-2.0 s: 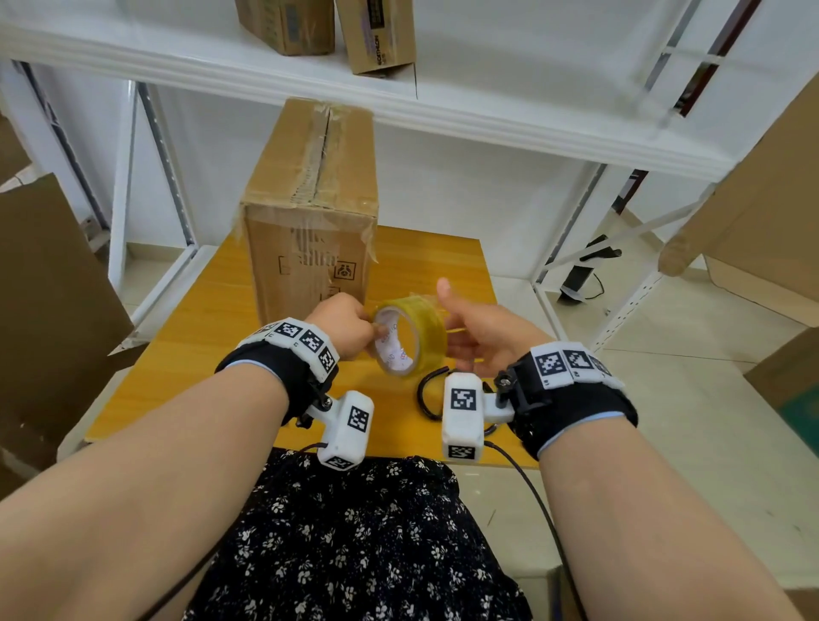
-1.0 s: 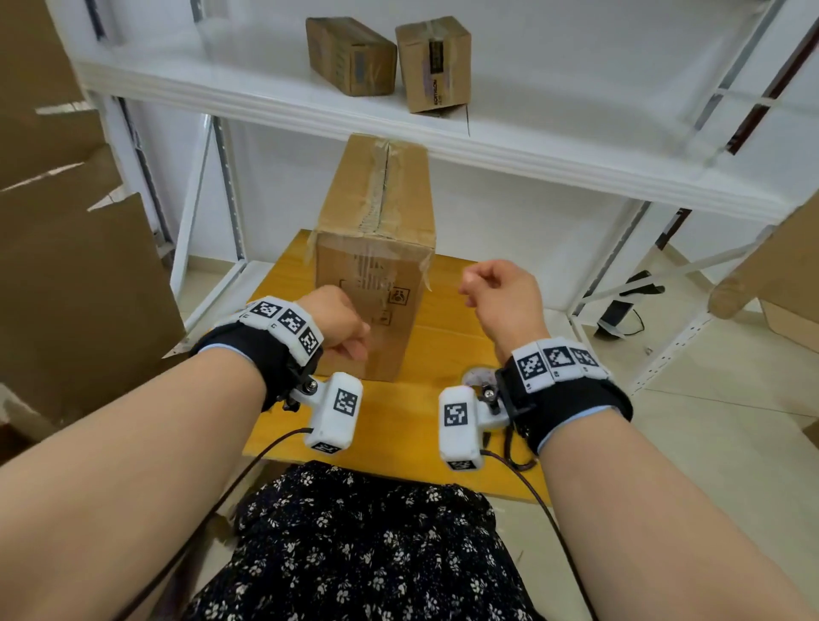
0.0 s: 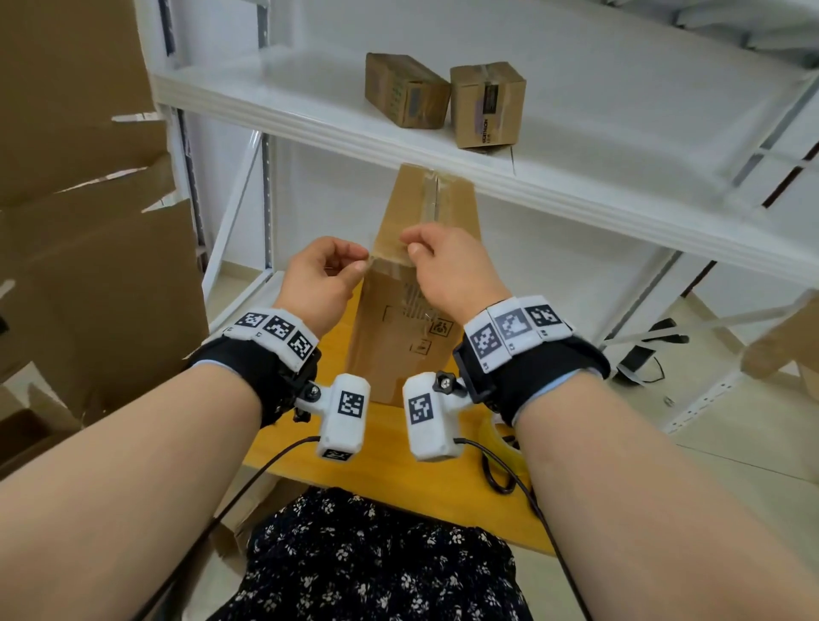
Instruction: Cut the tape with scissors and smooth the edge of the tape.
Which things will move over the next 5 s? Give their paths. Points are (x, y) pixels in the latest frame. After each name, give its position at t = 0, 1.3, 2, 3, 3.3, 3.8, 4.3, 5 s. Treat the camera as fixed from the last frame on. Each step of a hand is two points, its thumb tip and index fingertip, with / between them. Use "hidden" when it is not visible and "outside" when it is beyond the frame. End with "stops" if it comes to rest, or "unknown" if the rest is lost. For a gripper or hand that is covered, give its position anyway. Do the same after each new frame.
left hand: (362, 261)/(364, 253) (366, 281)/(360, 264) (358, 254)/(349, 224) (441, 266)/(479, 268) (439, 264)/(475, 268) (456, 267)/(475, 271) (471, 281)/(472, 274) (481, 289)/(473, 272)
right hand: (412, 237)/(398, 228) (366, 262)/(385, 261) (494, 241)/(475, 227) (471, 307)/(480, 309) (460, 323)/(471, 322) (469, 299)/(478, 309) (466, 298)/(476, 313) (469, 292)/(484, 272)

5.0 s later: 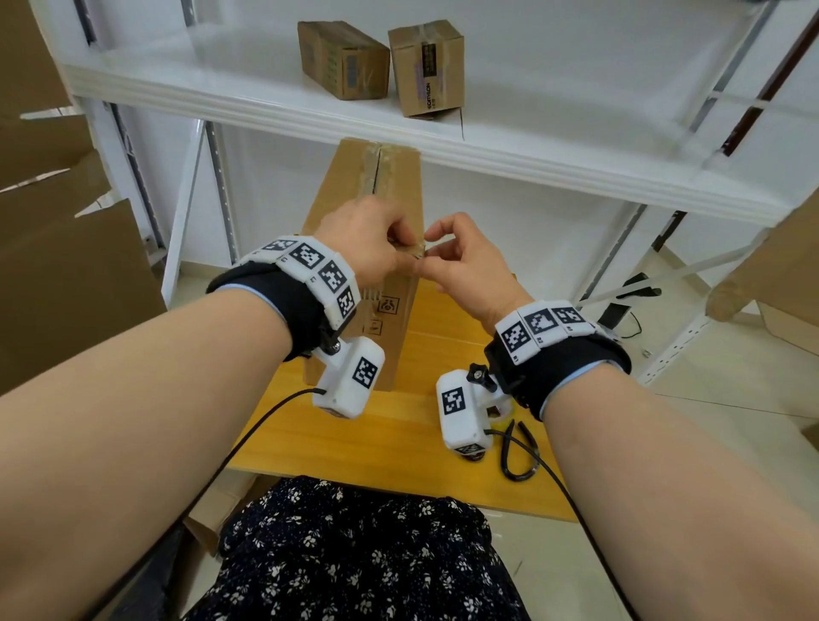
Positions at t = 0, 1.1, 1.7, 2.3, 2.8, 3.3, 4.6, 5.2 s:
left hand: (422, 259)/(412, 242) (340, 255)/(376, 229) (352, 260)/(366, 227) (347, 273)/(366, 229) (331, 269)/(365, 232) (374, 259)/(364, 236) (318, 246)/(351, 189) (368, 233)/(318, 215)
right hand: (410, 263)/(425, 241) (366, 251)/(371, 234) (366, 253)/(375, 241) (366, 255)/(374, 242) (370, 254)/(375, 241) (398, 263)/(385, 229) (420, 277)/(400, 230) (378, 274)/(375, 239)

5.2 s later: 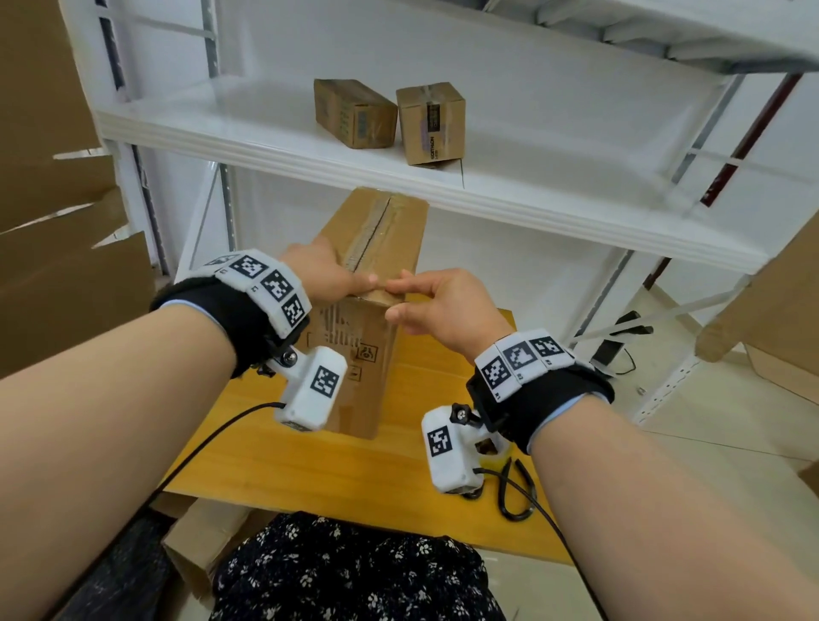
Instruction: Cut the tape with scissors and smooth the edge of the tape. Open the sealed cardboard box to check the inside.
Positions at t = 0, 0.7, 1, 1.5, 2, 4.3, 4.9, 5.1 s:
large brown cardboard box with printed text: (362, 307) (375, 320) (376, 321) (385, 323) (408, 330) (377, 280) (394, 283) (390, 279)
left hand: (377, 276)/(331, 257) (359, 271)/(344, 249) (367, 280)/(342, 250) (388, 286)/(344, 238) (355, 299)/(354, 326) (242, 236)/(262, 253) (269, 231)/(275, 258) (277, 203)/(261, 240)
right hand: (386, 315)/(384, 281) (382, 288)/(376, 291) (406, 289)/(381, 286) (440, 297)/(403, 302) (454, 301)/(479, 290) (467, 302)/(473, 313) (477, 343)/(495, 323) (476, 304)/(498, 292)

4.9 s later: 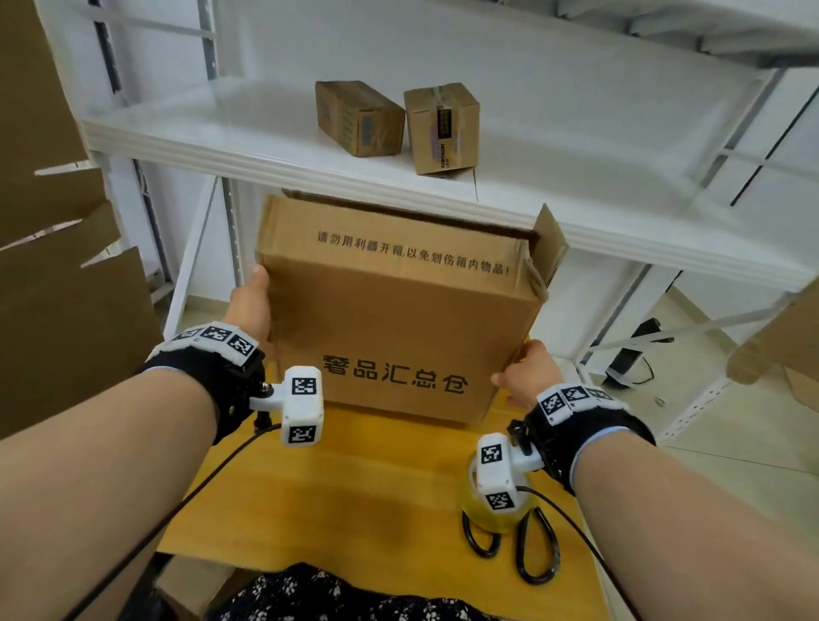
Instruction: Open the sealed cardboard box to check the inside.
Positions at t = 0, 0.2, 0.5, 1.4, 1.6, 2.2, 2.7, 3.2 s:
large brown cardboard box with printed text: (399, 314) (395, 311) (408, 314) (419, 311) (417, 312) (415, 310) (427, 287) (416, 280)
left hand: (259, 262)/(269, 287) (266, 231)/(254, 266) (316, 231)/(293, 198) (294, 236)/(320, 245) (307, 251)/(320, 261) (298, 246)/(293, 248) (303, 226)/(307, 242) (305, 228)/(301, 192)
right hand: (492, 379)/(512, 356) (491, 338)/(516, 322) (520, 245)/(542, 218) (529, 303)/(511, 292) (530, 297)/(513, 291) (537, 282)/(541, 290) (525, 270)/(530, 276) (525, 248)/(540, 250)

